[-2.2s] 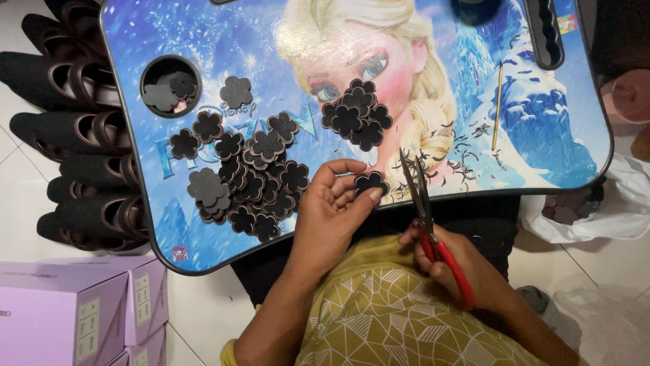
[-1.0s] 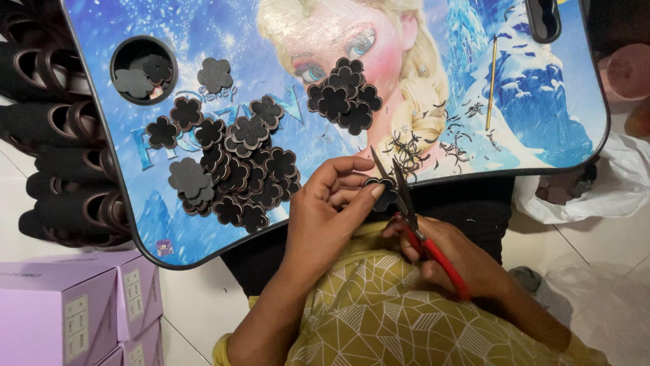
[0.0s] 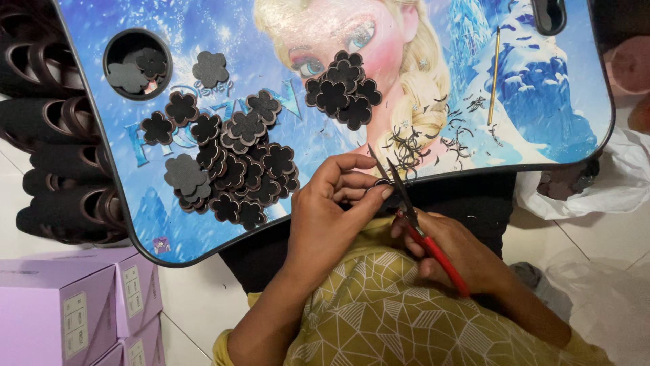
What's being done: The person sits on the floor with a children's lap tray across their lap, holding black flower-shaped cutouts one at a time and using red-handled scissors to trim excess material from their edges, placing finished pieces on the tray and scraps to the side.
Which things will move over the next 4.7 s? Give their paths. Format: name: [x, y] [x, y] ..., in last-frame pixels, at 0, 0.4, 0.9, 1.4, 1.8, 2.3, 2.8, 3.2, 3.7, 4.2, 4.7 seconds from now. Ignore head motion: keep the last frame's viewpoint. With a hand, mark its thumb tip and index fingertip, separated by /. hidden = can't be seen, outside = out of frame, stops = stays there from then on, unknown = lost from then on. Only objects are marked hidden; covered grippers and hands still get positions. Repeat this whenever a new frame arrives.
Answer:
black flower cutout: [384, 193] [384, 194] [397, 195] [400, 196] [402, 197] [398, 197] [395, 195] [395, 195] [391, 192] [383, 190] [377, 190]
left hand: [385, 191]/[372, 164] [384, 192]/[372, 164] [399, 195]/[392, 176] [401, 195]/[398, 181] [402, 194]/[401, 182] [401, 194]/[397, 175] [397, 191]/[393, 171] [399, 191]/[394, 170] [394, 191]/[389, 171] [382, 185]/[377, 166] [375, 185]/[369, 164]
right hand: [422, 273]/[397, 231] [430, 270]/[413, 242] [438, 259]/[395, 229] [438, 258]/[406, 239] [435, 253]/[397, 231] [437, 252]/[404, 233] [440, 253]/[403, 234] [433, 253]/[403, 231] [437, 254]/[409, 239] [439, 259]/[418, 248] [437, 264]/[426, 253]

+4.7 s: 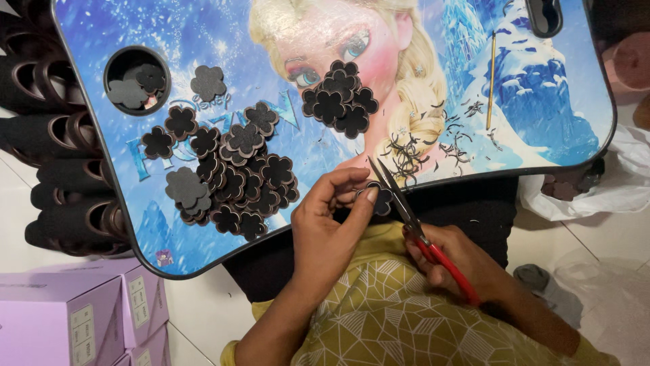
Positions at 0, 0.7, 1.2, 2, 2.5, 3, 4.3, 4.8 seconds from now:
red-handled scissors: [416, 228] [420, 220] [387, 235] [377, 235] [386, 235] [395, 236] [403, 226] [397, 233]
black flower cutout: [376, 198] [335, 101] [335, 111] stops
black flower cutout: [246, 139] [246, 139] [237, 144] [298, 177] [353, 203] [370, 212] [366, 208] [365, 206]
left hand: [372, 195]/[365, 175] [334, 134]/[308, 97] [236, 157]/[201, 131] [295, 192]/[275, 160] [350, 207]/[350, 190] [367, 215]/[363, 199] [364, 213]/[356, 187] [364, 211]/[358, 190]
right hand: [436, 275]/[427, 261] [434, 262]/[419, 250] [391, 279]/[403, 263] [389, 280]/[375, 262] [397, 280]/[371, 251] [410, 284]/[378, 245] [412, 266]/[401, 252] [408, 278]/[383, 248]

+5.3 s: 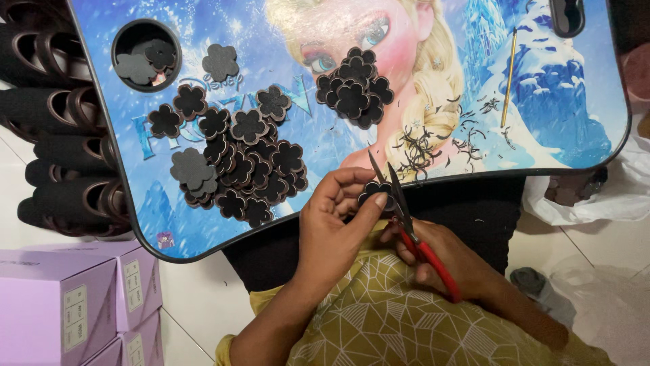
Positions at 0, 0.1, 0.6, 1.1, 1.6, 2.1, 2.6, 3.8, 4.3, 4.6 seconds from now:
red-handled scissors: [408, 228] [409, 228] [411, 226] [412, 230] [416, 230] [416, 229] [418, 227] [422, 232] stops
black flower cutout: [377, 196] [375, 195] [376, 194] [386, 205] [398, 208] [398, 208] [394, 204] [382, 202] [386, 205] [387, 205]
left hand: [380, 199]/[371, 176] [378, 198]/[369, 177] [376, 197]/[358, 165] [388, 205]/[384, 189] [404, 207]/[391, 190] [404, 208]/[397, 190] [398, 205]/[391, 184] [386, 204]/[374, 173] [394, 209]/[379, 174] [396, 210]/[379, 173]
right hand: [422, 274]/[388, 240] [425, 273]/[387, 237] [426, 271]/[387, 232] [425, 282]/[389, 234] [427, 272]/[401, 247] [429, 272]/[400, 243] [438, 270]/[407, 247] [445, 280]/[429, 264] [442, 282]/[413, 255] [441, 280]/[421, 259]

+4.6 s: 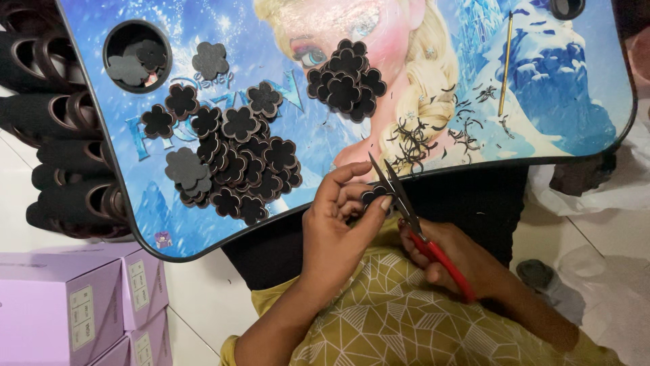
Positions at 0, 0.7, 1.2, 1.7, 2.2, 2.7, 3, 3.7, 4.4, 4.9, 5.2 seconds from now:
red-handled scissors: [414, 226] [413, 225] [417, 223] [414, 225] [412, 216] [403, 207] [403, 201] stops
black flower cutout: [378, 199] [373, 196] [376, 195] [380, 195] [377, 186] [366, 176] [372, 176] [385, 178] [387, 178] [380, 179] [381, 179]
left hand: [387, 203]/[369, 166] [380, 198]/[360, 159] [379, 199]/[363, 167] [385, 200]/[367, 167] [381, 191]/[363, 153] [369, 182]/[348, 137] [378, 180]/[356, 136] [390, 178]/[379, 160] [392, 180]/[383, 160] [385, 181]/[376, 159] [386, 181]/[376, 157]
right hand: [434, 274]/[417, 254] [435, 275]/[423, 257] [434, 272]/[411, 248] [426, 276]/[400, 235] [428, 269]/[406, 235] [420, 258]/[414, 232] [426, 248]/[393, 222] stops

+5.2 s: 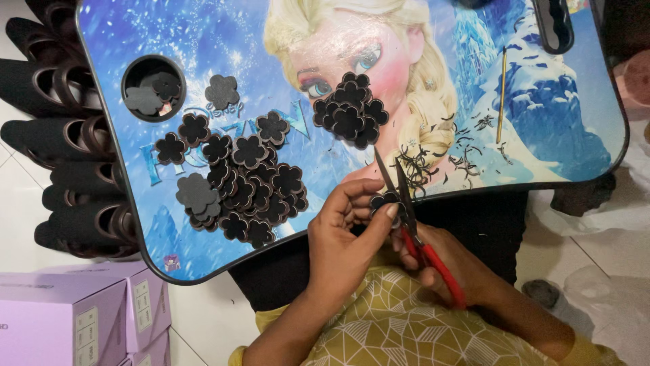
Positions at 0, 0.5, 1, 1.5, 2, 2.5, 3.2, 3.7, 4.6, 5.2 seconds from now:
black flower cutout: [386, 207] [385, 207] [375, 208] [370, 207] [375, 209] [371, 210] [362, 202] [376, 209] [379, 208] [382, 209]
left hand: [391, 210]/[381, 187] [390, 210]/[379, 185] [380, 209]/[369, 177] [377, 205]/[361, 171] [383, 211]/[366, 173] [381, 212]/[362, 171] [364, 206]/[345, 164] [374, 208]/[365, 194] [379, 211]/[365, 189] [380, 211]/[365, 182]
right hand: [432, 274]/[401, 250] [435, 272]/[409, 257] [434, 275]/[417, 264] [431, 280]/[419, 266] [427, 281]/[406, 256] [429, 283]/[419, 264] [431, 273]/[407, 251] [428, 287]/[393, 256] [418, 283]/[389, 242] [418, 280]/[402, 253]

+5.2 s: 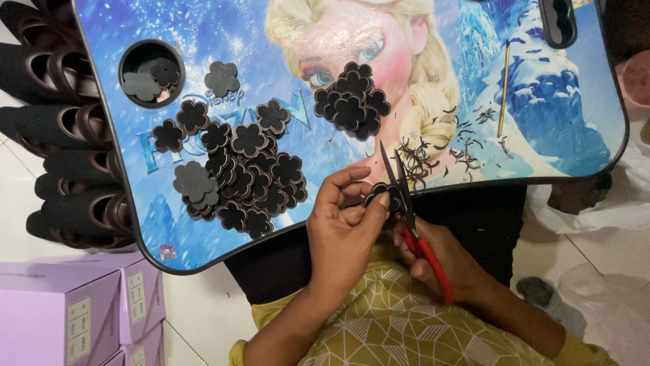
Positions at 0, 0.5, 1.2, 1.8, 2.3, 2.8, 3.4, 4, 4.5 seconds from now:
black flower cutout: [383, 198] [375, 195] [370, 192] [375, 194] [376, 194] [370, 190] [368, 189] [378, 198] [395, 206]
left hand: [381, 200]/[366, 171] [376, 196]/[358, 167] [370, 194]/[353, 165] [379, 197]/[365, 166] [379, 197]/[365, 166] [372, 194]/[349, 161] [369, 194]/[343, 158] [381, 201]/[360, 164] [398, 209]/[386, 182]
right hand: [419, 269]/[401, 245] [420, 271]/[408, 252] [422, 275]/[416, 257] [422, 271]/[405, 253] [427, 269]/[408, 254] [422, 274]/[415, 258] [421, 279]/[420, 259] [428, 276]/[396, 246] [436, 272]/[397, 244]

